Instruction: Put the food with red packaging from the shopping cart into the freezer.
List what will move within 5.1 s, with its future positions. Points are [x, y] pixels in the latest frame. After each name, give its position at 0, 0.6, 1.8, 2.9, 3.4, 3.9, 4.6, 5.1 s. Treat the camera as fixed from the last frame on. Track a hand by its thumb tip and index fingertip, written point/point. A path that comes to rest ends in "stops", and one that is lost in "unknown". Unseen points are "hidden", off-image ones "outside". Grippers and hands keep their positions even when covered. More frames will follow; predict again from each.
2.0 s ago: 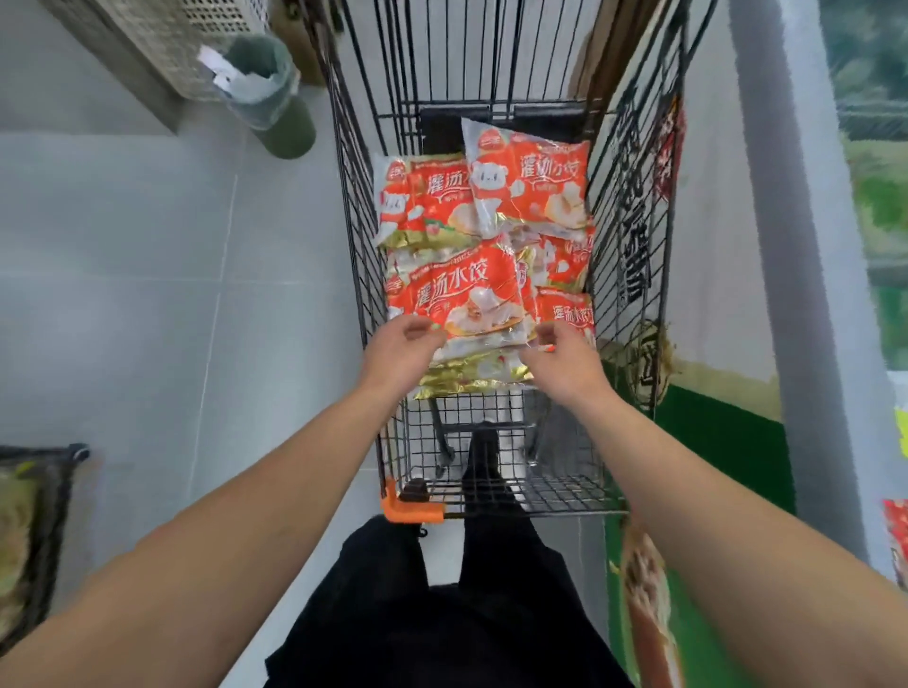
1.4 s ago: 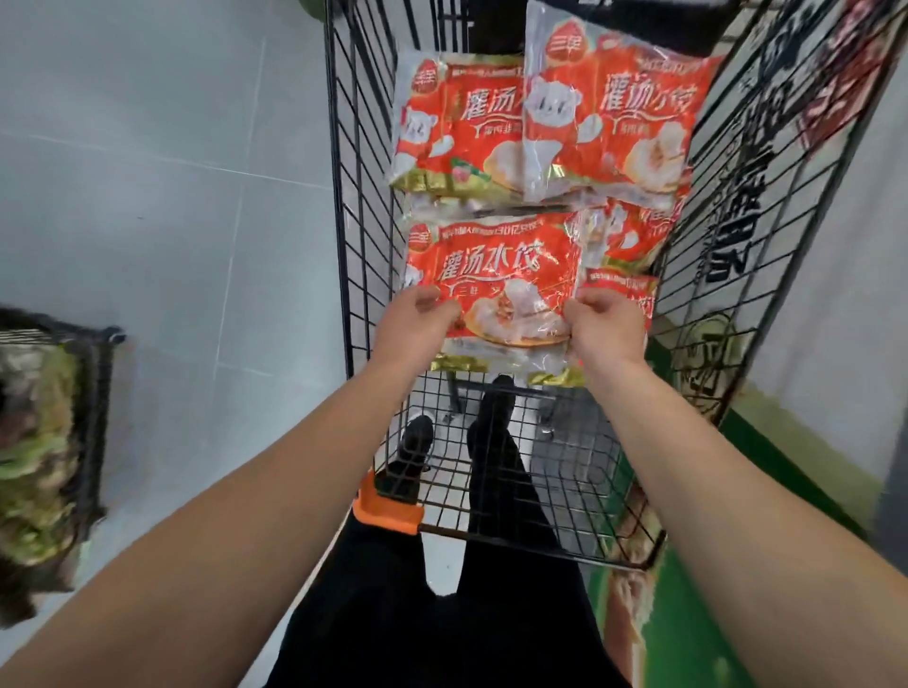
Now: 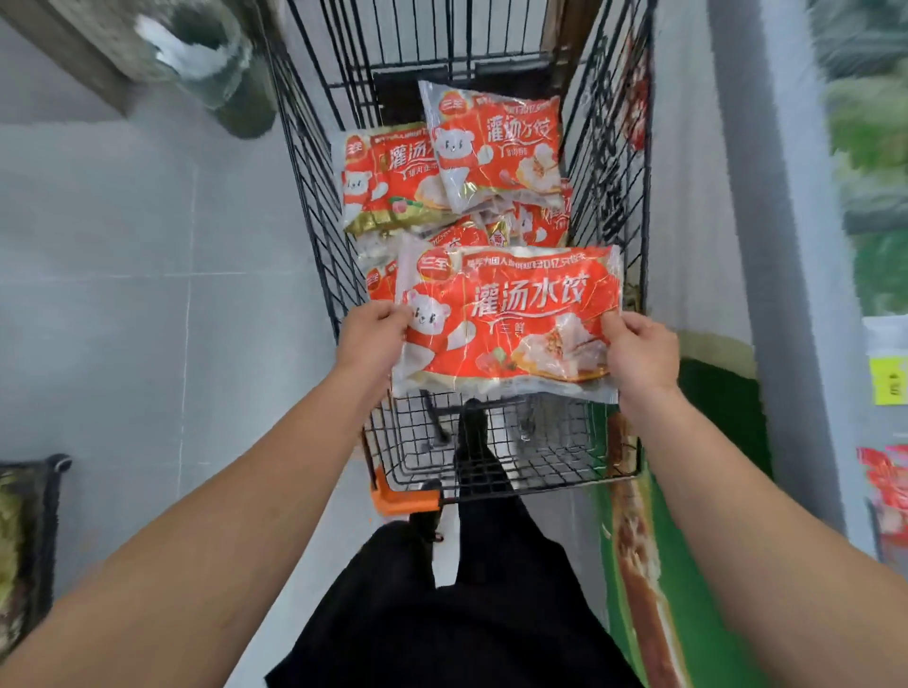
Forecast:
red dumpling bag with clear edges: [508, 321] [760, 577] outside outside stops
left hand: [411, 314]/[419, 325] [672, 503]/[684, 528] outside outside outside outside [495, 581]/[490, 522] [414, 410]/[406, 374]
right hand: [602, 316]/[587, 333] outside outside outside outside outside [598, 639]/[621, 570] [504, 440]/[515, 407]

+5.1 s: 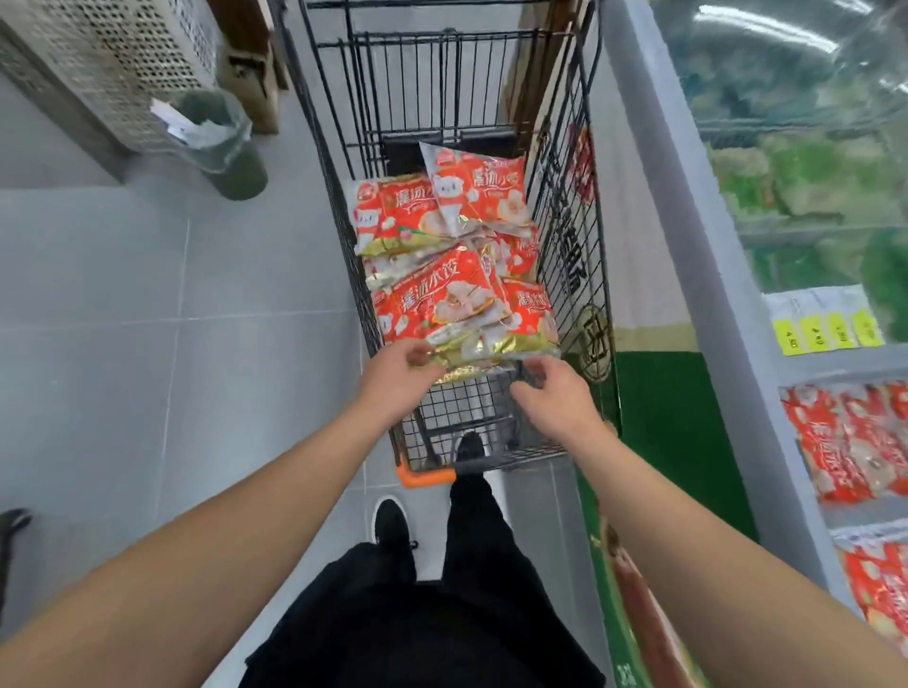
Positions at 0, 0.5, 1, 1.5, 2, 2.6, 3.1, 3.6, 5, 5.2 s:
red dumpling bag with clear edges: [440, 298] [440, 298] [482, 316] [480, 326] [534, 384] [827, 654] outside outside [861, 636] [861, 636]
left hand: [446, 364]/[434, 343] [443, 312]/[429, 310] [426, 310]/[414, 314] [431, 319]/[429, 323] [454, 360]/[452, 362] [792, 580]/[792, 585] outside outside [724, 567]/[715, 535] [574, 497]/[569, 468]
right hand: [518, 382]/[521, 363] [488, 287]/[490, 283] [530, 304]/[525, 302] [542, 306]/[536, 308] [632, 411]/[622, 411] outside outside outside [801, 651]/[807, 606] [658, 553]/[662, 514]

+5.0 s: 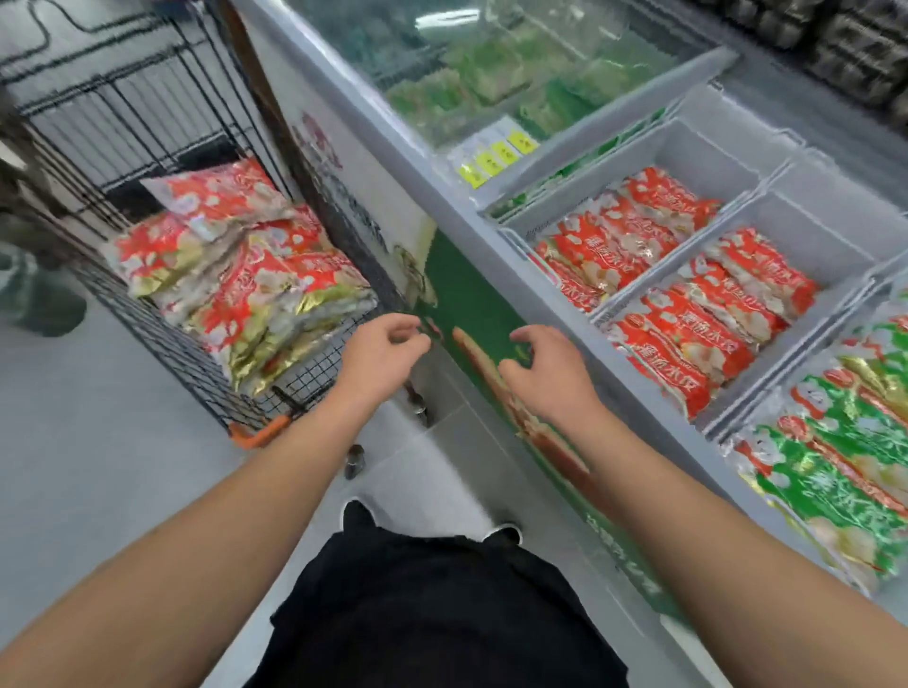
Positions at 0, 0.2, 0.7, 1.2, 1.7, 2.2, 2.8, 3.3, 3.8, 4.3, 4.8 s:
red dumpling bag with gold trim: [248, 298] [248, 298] [248, 298] [248, 298] [257, 305] [304, 302] [293, 305] [456, 324] [684, 389] [737, 340] [729, 292]
left hand: [426, 337]/[424, 322] [298, 352]/[299, 338] [143, 340]/[146, 333] [176, 288]/[176, 292] [207, 304]/[211, 312] [236, 309]/[245, 314] [193, 310]/[208, 316] [365, 298]/[373, 308] [624, 331]/[610, 343] [686, 285]/[687, 299] [685, 256]/[679, 264]
right hand: [507, 361]/[512, 334] [381, 356]/[387, 331] [235, 320]/[249, 311] [248, 269]/[261, 261] [255, 273]/[251, 269] [313, 264]/[312, 264] [339, 265]/[331, 278] [538, 325]/[520, 334] [790, 430]/[777, 435] [823, 373]/[795, 380] [772, 317]/[757, 329]

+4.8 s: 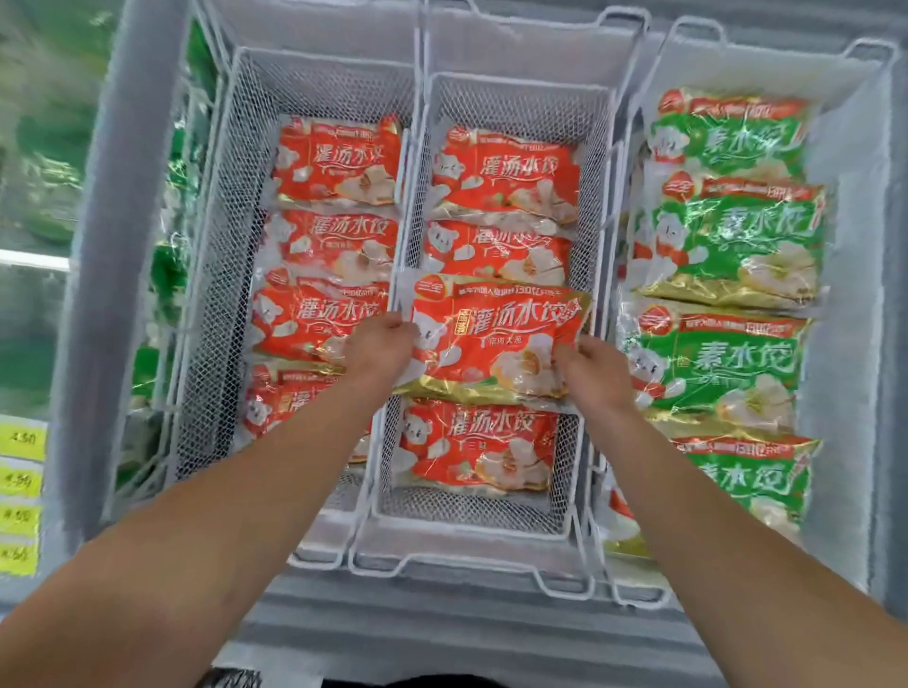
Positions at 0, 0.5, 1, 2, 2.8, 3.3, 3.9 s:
left hand: [410, 325]/[414, 328] [438, 354]/[428, 334] [403, 575]/[382, 529] outside outside outside outside
right hand: [555, 348]/[551, 368] [536, 370]/[549, 346] [514, 586]/[520, 517] outside outside outside/[24, 669] outside

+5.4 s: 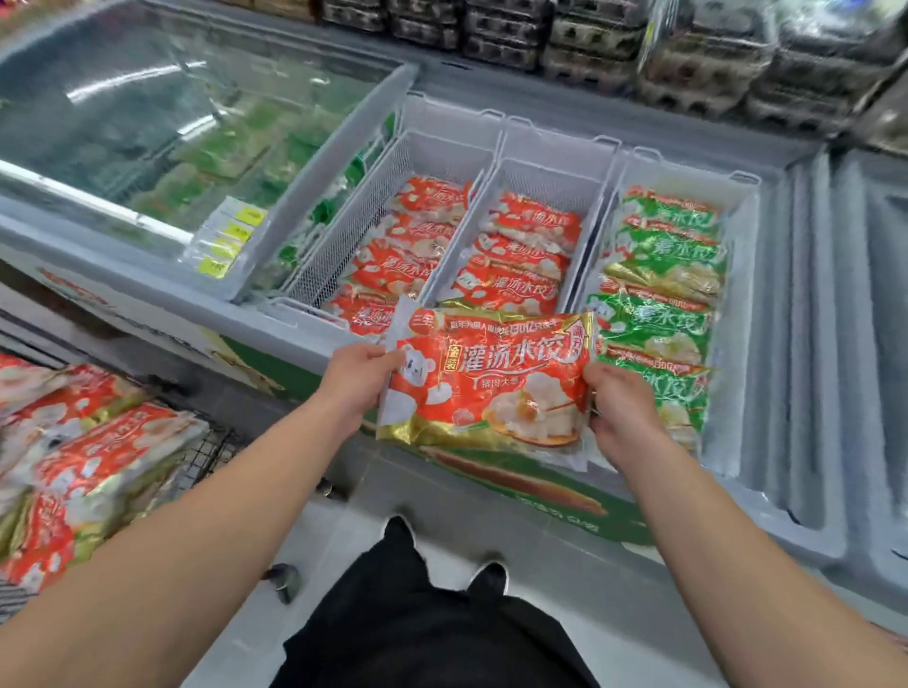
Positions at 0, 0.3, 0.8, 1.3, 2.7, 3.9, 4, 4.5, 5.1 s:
red dumpling bag with gold trim: [490, 380] [507, 322] [519, 242] stops
red dumpling bag with clear edges: [116, 451] [116, 451] [116, 451] [116, 451] [116, 451] [116, 451] [116, 451] [114, 455] [86, 495]
left hand: [407, 355]/[410, 362] [445, 286]/[445, 293] [469, 213]/[470, 208] [491, 218]/[483, 217] [179, 489]/[156, 474] outside outside/[4, 506] [55, 489]/[65, 491] [12, 554]/[15, 549]
right hand: [582, 373]/[573, 372] [589, 309]/[581, 306] [564, 223]/[556, 220] [555, 222]/[563, 224] [265, 441]/[263, 407] [49, 452]/[67, 435] [52, 443]/[78, 430] [107, 430]/[122, 426] [112, 437]/[114, 444]

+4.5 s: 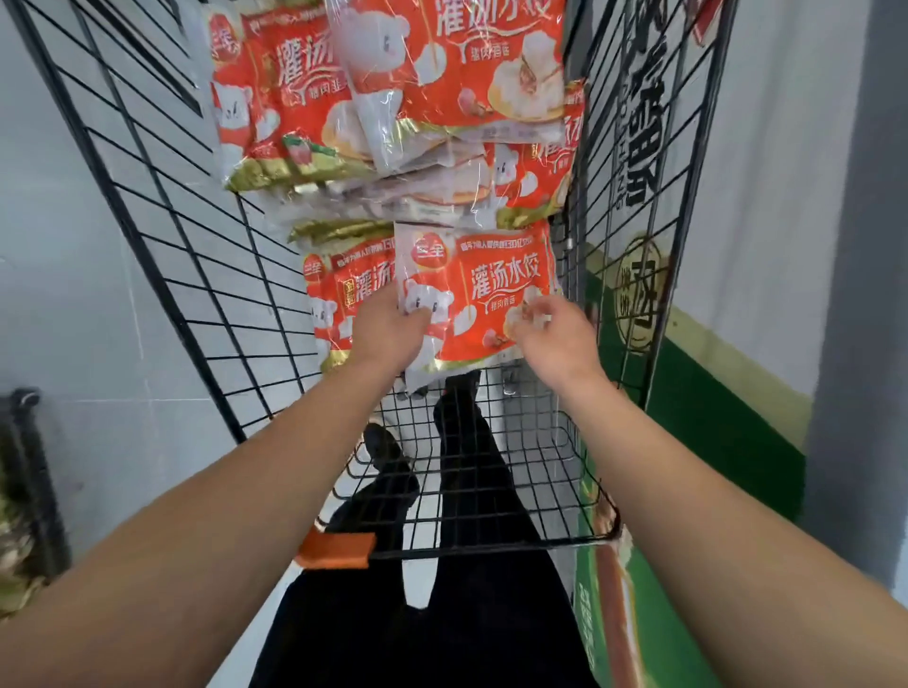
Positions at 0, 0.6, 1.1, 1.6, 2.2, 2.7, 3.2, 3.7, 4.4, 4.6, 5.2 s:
red dumpling bag with clear edges: [477, 295] [429, 324] [448, 445] outside outside outside outside outside outside stops
left hand: [419, 313]/[420, 314] [337, 343]/[342, 341] [263, 487]/[282, 501] outside outside outside outside outside outside outside outside
right hand: [518, 313]/[524, 305] [510, 320]/[501, 326] [567, 564]/[544, 541] outside outside outside outside outside outside outside outside

